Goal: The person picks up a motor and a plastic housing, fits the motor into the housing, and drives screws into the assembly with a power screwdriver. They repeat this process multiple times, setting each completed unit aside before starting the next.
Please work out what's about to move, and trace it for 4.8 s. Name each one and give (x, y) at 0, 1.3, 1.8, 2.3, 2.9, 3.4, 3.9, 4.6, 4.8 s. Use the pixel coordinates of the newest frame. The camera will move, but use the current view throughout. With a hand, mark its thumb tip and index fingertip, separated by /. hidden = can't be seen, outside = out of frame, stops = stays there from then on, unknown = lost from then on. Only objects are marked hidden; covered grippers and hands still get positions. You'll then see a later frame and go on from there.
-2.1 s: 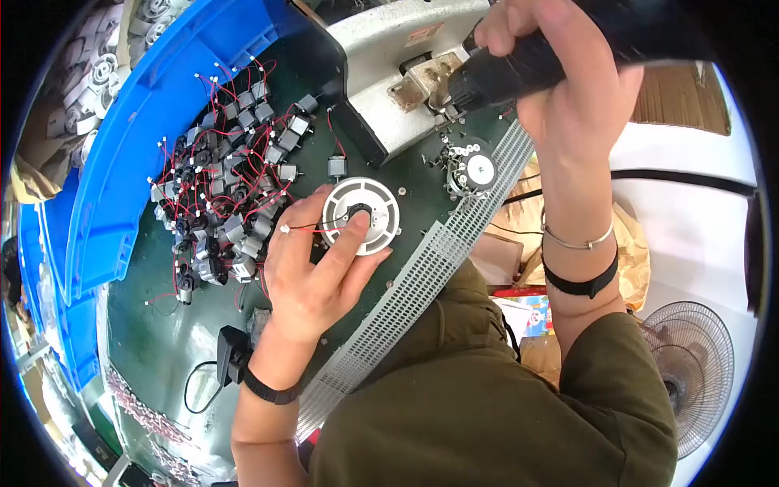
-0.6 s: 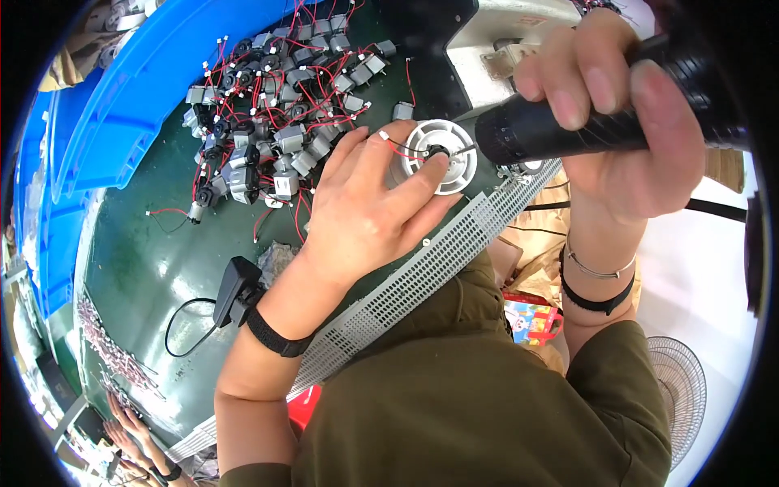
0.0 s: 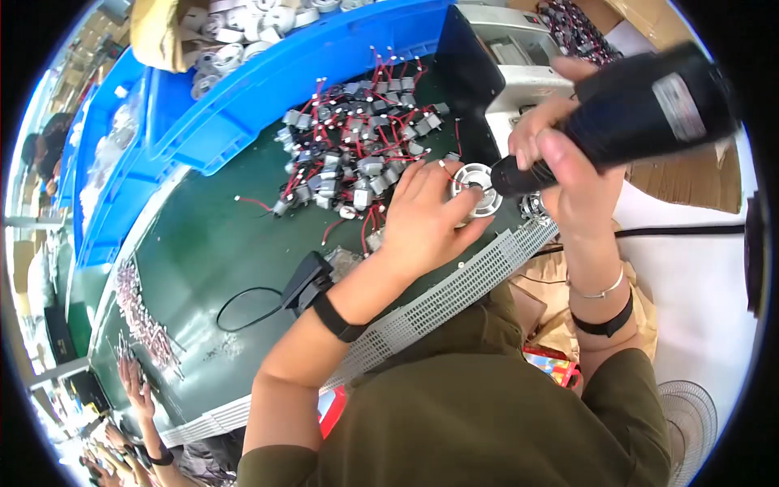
black power screwdriver: (621, 119) outside outside hidden hidden (409, 13) (609, 106) (618, 125) (642, 154)
white round housing with motor: (476, 190) hidden (195, 238) hidden hidden hidden hidden hidden hidden
white round plastic housing: hidden (269, 8) (463, 187) (472, 190) (469, 192) (473, 190) (461, 188) stops
small grey motor with wires: hidden (374, 171) (510, 152) (491, 178) (480, 185) (471, 191) (460, 188) (461, 193) (464, 194)
left hand: (479, 222)/(476, 190) (287, 35)/(281, 7) (462, 229)/(458, 149) (477, 226)/(473, 155) (459, 221)/(478, 156) (471, 232)/(479, 189) (461, 218)/(466, 188) (459, 224)/(463, 195) (464, 225)/(465, 192)
right hand: (550, 131)/(551, 55) (378, 184)/(374, 159) (509, 170)/(511, 138) (504, 191)/(500, 166) (491, 207)/(478, 195) outside (658, 91)/(650, 43) (651, 118)/(644, 61) (691, 137)/(663, 56)

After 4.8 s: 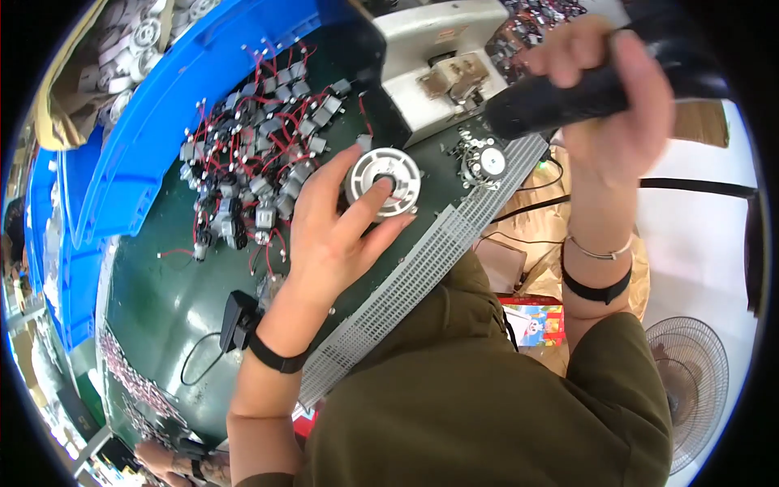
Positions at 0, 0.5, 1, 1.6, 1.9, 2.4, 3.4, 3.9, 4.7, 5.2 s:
black power screwdriver: (602, 88) (542, 63) (541, 73) hidden hidden hidden hidden hidden (543, 70) (532, 80)
left hand: (395, 217)/(383, 183) (405, 211)/(392, 183) (407, 211)/(393, 183) (378, 193)/(372, 169) (383, 181)/(376, 172) (373, 183)/(364, 174) (388, 186)/(370, 179) (390, 187)/(368, 179) (387, 214)/(365, 188) (397, 217)/(389, 183)

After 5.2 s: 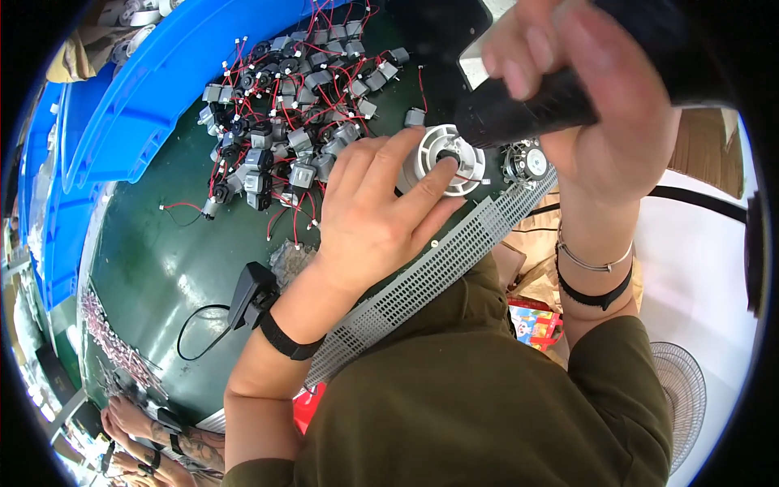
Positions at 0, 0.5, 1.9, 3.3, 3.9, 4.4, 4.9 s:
black power screwdriver: (575, 93) (609, 104) (655, 91) (629, 118) (598, 85) (593, 87) (582, 89)
left hand: (442, 199)/(447, 163) (437, 190)/(436, 158) (411, 158)/(416, 151) (404, 207)/(396, 180) (438, 196)/(439, 165) stops

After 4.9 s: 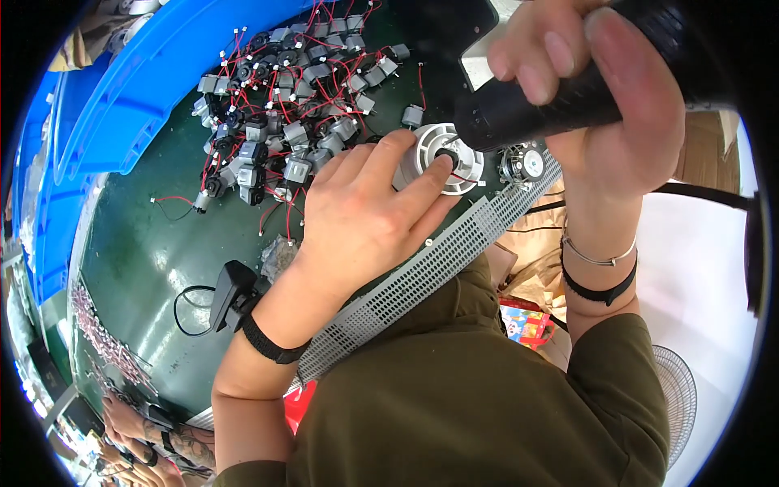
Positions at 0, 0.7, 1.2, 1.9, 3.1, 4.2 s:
black power screwdriver: (584, 93) (630, 48) (574, 25) hidden hidden hidden
white round plastic housing: (448, 158) (358, 166) (105, 285) (105, 285) hidden hidden
small grey motor with wires: (447, 159) (358, 162) hidden hidden hidden hidden
white round plastic housing: hidden hidden hidden hidden (433, 140) (437, 156)
small grey motor with wires: hidden hidden hidden (240, 192) (540, 121) (436, 155)
left hand: (434, 194)/(441, 162) (355, 189)/(305, 133) (204, 201)/(179, 172) (285, 207)/(243, 158) (416, 159)/(392, 97) (440, 202)/(451, 101)

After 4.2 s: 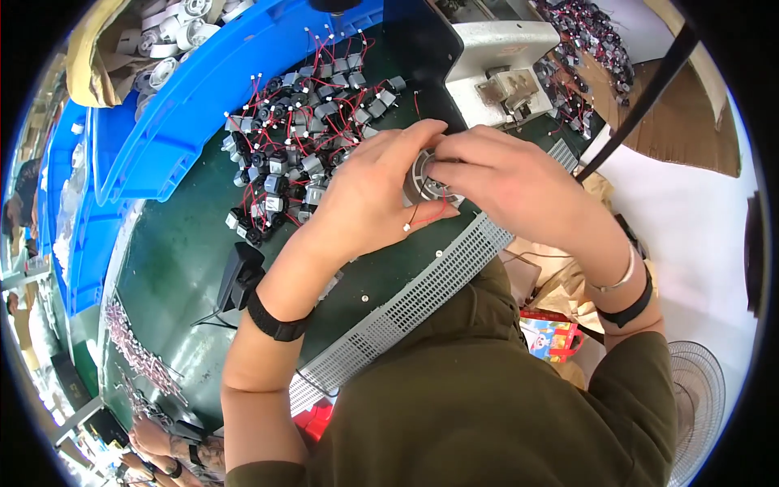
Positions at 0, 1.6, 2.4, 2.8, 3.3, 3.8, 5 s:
black power screwdriver: (333, 5) (595, 91) (571, 93) (566, 96) (566, 106) (601, 54) hidden
white round plastic housing: (436, 175) (432, 184) (444, 175) (445, 176) (449, 177) (290, 184) hidden
small grey motor with wires: (435, 174) (432, 182) (441, 175) (442, 176) (446, 177) (283, 189) hidden
left hand: (444, 216)/(441, 125) (427, 214)/(433, 183) (443, 211)/(443, 184) (446, 212)/(444, 183) (447, 214)/(447, 184) (312, 207)/(270, 171) (346, 211)/(369, 125)
right hand: (466, 193)/(445, 167) (582, 36)/outside (545, 20)/(527, 32) (532, 36)/outside (502, 78)/(498, 26) outside/(596, 1) (458, 152)/(459, 102)

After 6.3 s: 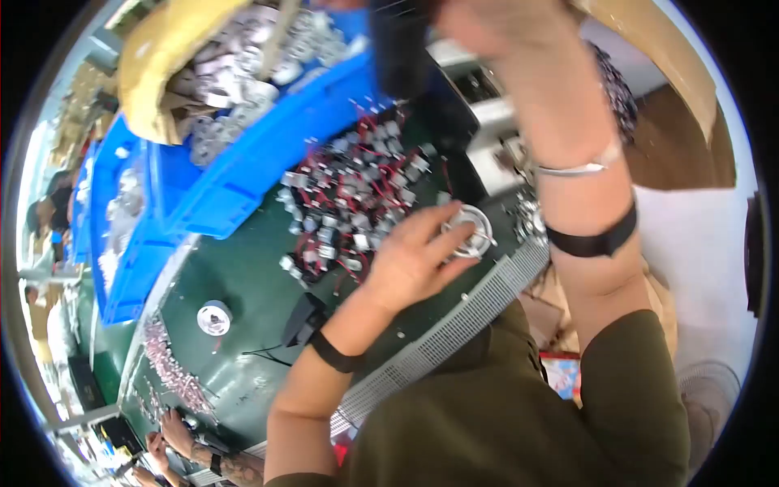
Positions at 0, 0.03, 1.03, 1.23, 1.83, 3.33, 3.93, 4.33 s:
black power screwdriver: (399, 43) (439, 52) (596, 125) (597, 127) (587, 137) (550, 77) outside outside
white round plastic housing: (465, 231) (463, 230) (455, 234) (456, 234) (467, 227) (219, 278) hidden hidden
small grey motor with wires: (464, 231) (461, 232) (454, 234) (455, 234) (465, 228) (218, 279) hidden hidden
small grey motor with wires: hidden hidden hidden hidden hidden hidden (316, 225) (318, 200)
left hand: (467, 260)/(467, 229) (464, 261)/(464, 229) (459, 263)/(457, 234) (458, 262)/(457, 234) (467, 258)/(465, 234) (241, 283)/(215, 261) (222, 113)/(221, 99) (227, 111)/(222, 95)
right hand: outside outside (582, 89)/(591, 52) (584, 96)/(592, 53) (564, 106)/(538, 40) (526, 64)/(520, 55) (343, 248)/(327, 236) (327, 211)/(309, 182)

